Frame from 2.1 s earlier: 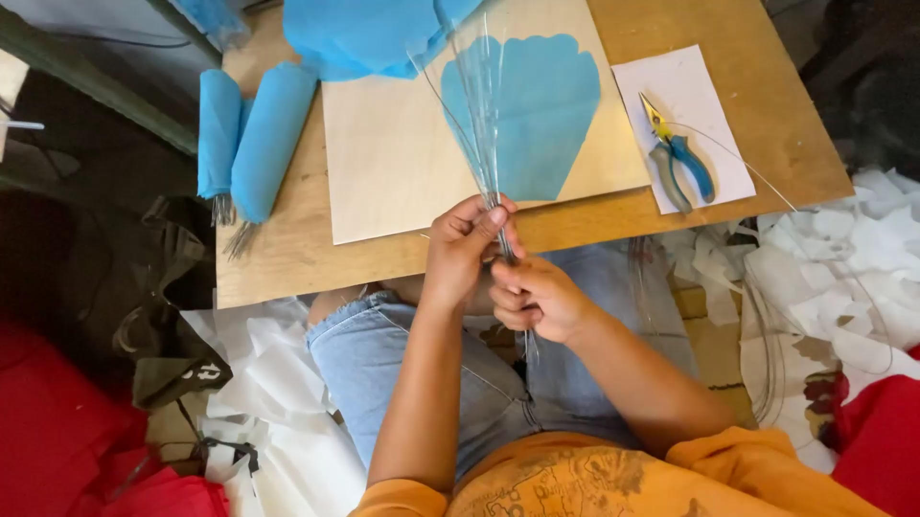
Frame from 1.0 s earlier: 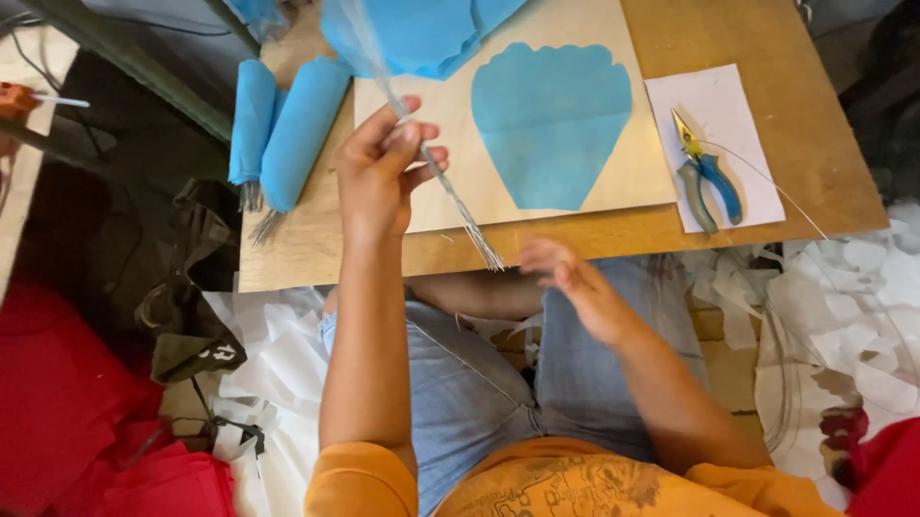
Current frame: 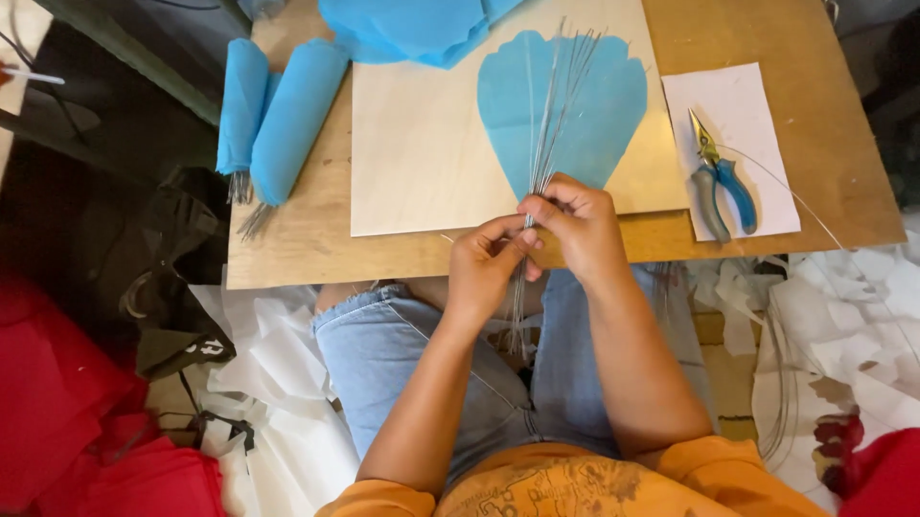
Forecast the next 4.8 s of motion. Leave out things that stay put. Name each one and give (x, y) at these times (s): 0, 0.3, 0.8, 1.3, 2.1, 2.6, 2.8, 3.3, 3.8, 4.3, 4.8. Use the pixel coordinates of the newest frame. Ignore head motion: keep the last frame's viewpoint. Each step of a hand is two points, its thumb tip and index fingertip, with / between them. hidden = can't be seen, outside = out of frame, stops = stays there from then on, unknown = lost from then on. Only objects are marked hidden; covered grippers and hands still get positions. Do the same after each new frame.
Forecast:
bundle of thin metal wires: (536, 187) (542, 185) (544, 167) (531, 170) (511, 172) (498, 169) (501, 173) (491, 175) (474, 178) (505, 185) (509, 181)
left hand: (528, 231)/(533, 219) (519, 237)/(539, 237) (524, 228)/(534, 212) (515, 220)/(532, 210) (502, 223)/(522, 219) (495, 221)/(516, 217) (498, 224)/(516, 225) (488, 224)/(511, 227) (471, 220)/(497, 217) (498, 231)/(522, 231) (502, 226)/(528, 233)
right hand: (518, 203)/(523, 213) (528, 199)/(530, 212) (531, 209)/(537, 203) (530, 203)/(534, 199) (526, 209)/(525, 209) (527, 209)/(524, 212) (529, 210)/(521, 217) (526, 217)/(519, 220) (513, 222)/(510, 220) (517, 214)/(519, 212) (518, 214)/(520, 212)

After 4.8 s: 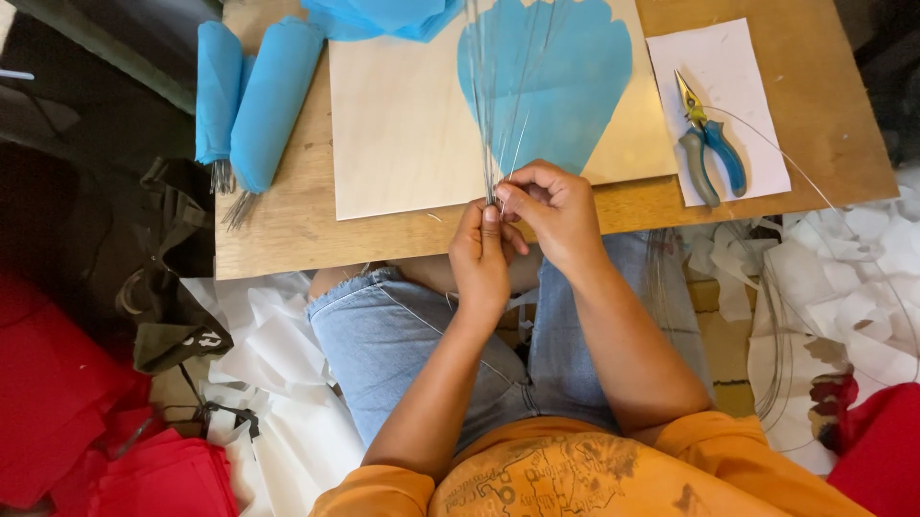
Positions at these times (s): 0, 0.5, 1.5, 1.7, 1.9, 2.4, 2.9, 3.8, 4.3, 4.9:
bundle of thin metal wires: (489, 158) (487, 158) (475, 162) (476, 162) (471, 164) (470, 163) (482, 164) (466, 167) stops
left hand: (484, 206)/(511, 212) (483, 213)/(494, 206) (478, 212)/(491, 206) (478, 211)/(493, 206) (473, 209)/(489, 206) (477, 206)/(491, 207) (481, 214)/(510, 225) (475, 213)/(487, 211) stops
right hand: (500, 192)/(502, 190) (505, 192)/(508, 195) (505, 198)/(502, 194) (504, 199)/(502, 193) (507, 203)/(504, 196) (495, 205)/(499, 182) (499, 202)/(500, 196) (500, 211)/(498, 198) (501, 199)/(499, 188) (506, 195)/(505, 191)

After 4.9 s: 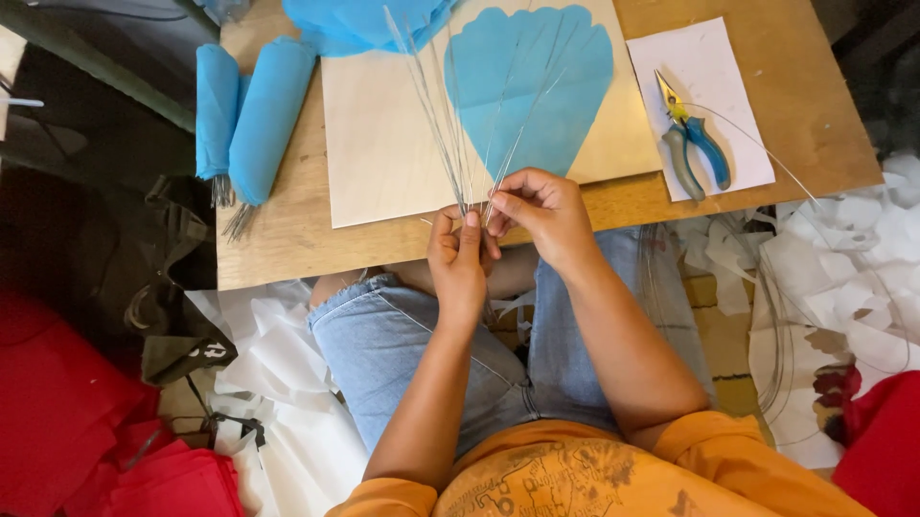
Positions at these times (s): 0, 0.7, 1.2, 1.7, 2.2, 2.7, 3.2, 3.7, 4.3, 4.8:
bundle of thin metal wires: (460, 169) (461, 162) (462, 167) (463, 166) (466, 169) (471, 169) (461, 176) (348, 184) (376, 188) (402, 186)
left hand: (466, 216)/(474, 213) (482, 211)/(481, 206) (476, 213)/(480, 209) (465, 213)/(485, 211) (475, 217)/(483, 205) (472, 220)/(484, 206) (470, 219)/(476, 209) (385, 229)/(388, 221) (394, 228)/(396, 220) (421, 228)/(422, 219)
right hand: (497, 197)/(496, 194) (497, 194)/(497, 180) (497, 189)/(494, 191) (494, 196)/(497, 196) (495, 200)/(499, 196) (494, 210)/(500, 204) (489, 210)/(492, 209) (626, 67)/(625, 68) (478, 98)/(470, 98) (470, 123)/(468, 123)

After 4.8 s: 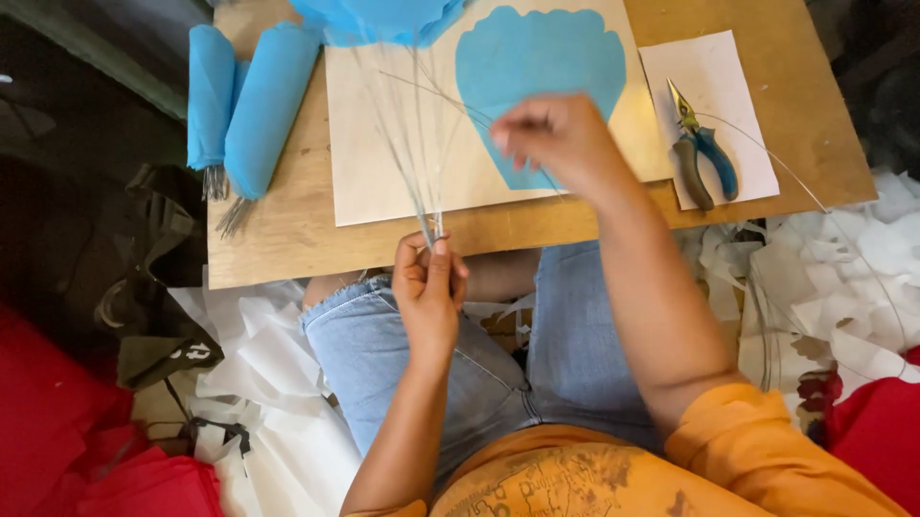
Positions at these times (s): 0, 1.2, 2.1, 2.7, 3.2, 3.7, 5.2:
bundle of thin metal wires: (423, 201) (427, 213) (398, 202) (455, 211) (448, 215) (449, 215) (461, 207)
left hand: (441, 245)/(443, 236) (440, 249)/(444, 242) (414, 246)/(421, 240) (464, 259)/(472, 252) (461, 259)/(468, 253) (460, 258)/(466, 248) (473, 256)/(482, 256)
right hand: (499, 139)/(495, 138) (545, 190)/(543, 188) (522, 104)/(525, 81) (476, 241)/(475, 238) (478, 235)/(476, 235) (485, 226)/(478, 231) (470, 243)/(474, 240)

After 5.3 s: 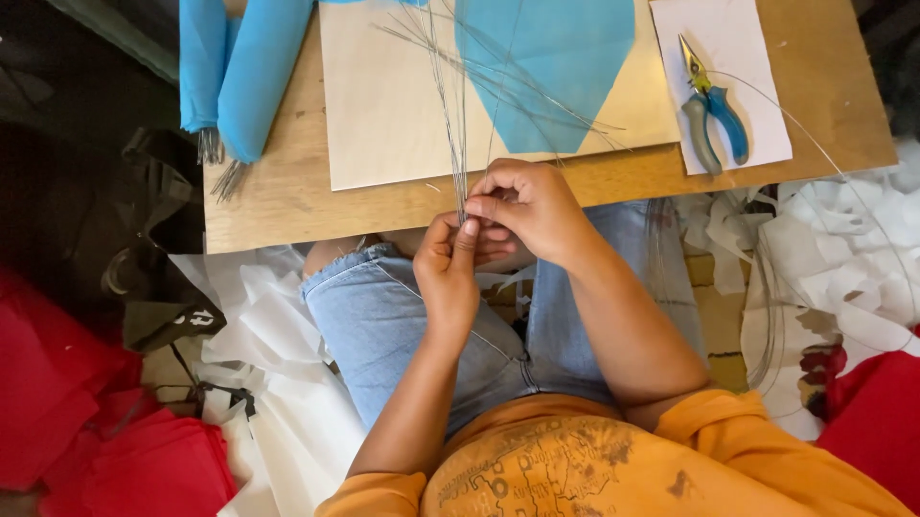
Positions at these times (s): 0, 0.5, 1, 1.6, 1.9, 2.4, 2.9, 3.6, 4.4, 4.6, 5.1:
bundle of thin metal wires: (460, 169) (458, 175) (404, 165) (437, 146) (463, 151) (464, 158) (458, 165) (439, 165) (459, 163) (431, 162) (528, 62)
left hand: (467, 220)/(479, 218) (458, 224)/(474, 219) (424, 215)/(435, 209) (444, 213)/(458, 206) (457, 214)/(471, 208) (448, 218)/(470, 215) (445, 217)/(470, 220) (437, 213)/(455, 215) (454, 217)/(474, 213) (432, 214)/(453, 210) (440, 219)/(461, 213)
right hand: (469, 210)/(474, 206) (475, 205)/(472, 202) (585, 7)/outside (470, 154)/(466, 144) (465, 193)/(461, 181) (468, 189)/(463, 185) (463, 199)/(460, 189) (523, 105)/(524, 87) (461, 190)/(459, 194) (491, 125)/(492, 129) (487, 66)/(498, 43)

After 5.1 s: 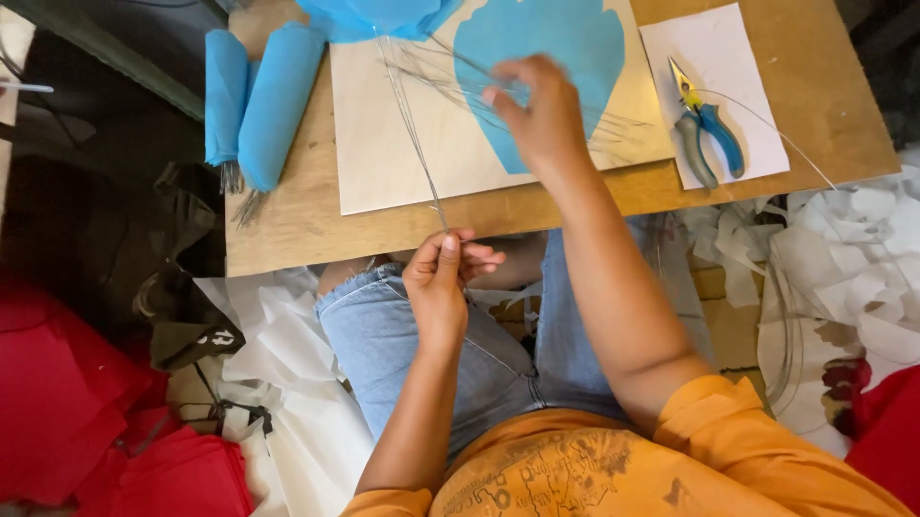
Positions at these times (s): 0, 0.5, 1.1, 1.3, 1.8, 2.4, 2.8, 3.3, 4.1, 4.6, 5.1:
bundle of thin metal wires: (503, 98) (503, 98) (503, 98) (503, 98) (531, 91) (516, 109) (499, 66) outside outside (487, 9) (487, 9)
single thin metal wire: hidden hidden (404, 206) (406, 197) (412, 182) (403, 176) (400, 178) (404, 176) (398, 166) (409, 195) (472, 195)
left hand: (444, 238)/(464, 232) (443, 237)/(466, 228) (417, 229)/(437, 220) (417, 223)/(437, 214) (419, 204)/(441, 204) (409, 196)/(421, 179) (404, 194)/(413, 178) (405, 192)/(423, 185) (405, 184)/(423, 172) (426, 214)/(428, 193) (496, 244)/(498, 228)
right hand: (484, 95)/(493, 74) (449, 208)/(443, 203) outside (532, 45)/(523, 47) (510, 111)/(531, 92) (513, 112)/(512, 110) (500, 73)/(498, 55) outside outside (730, 9)/(722, 21) (737, 47)/(722, 76)

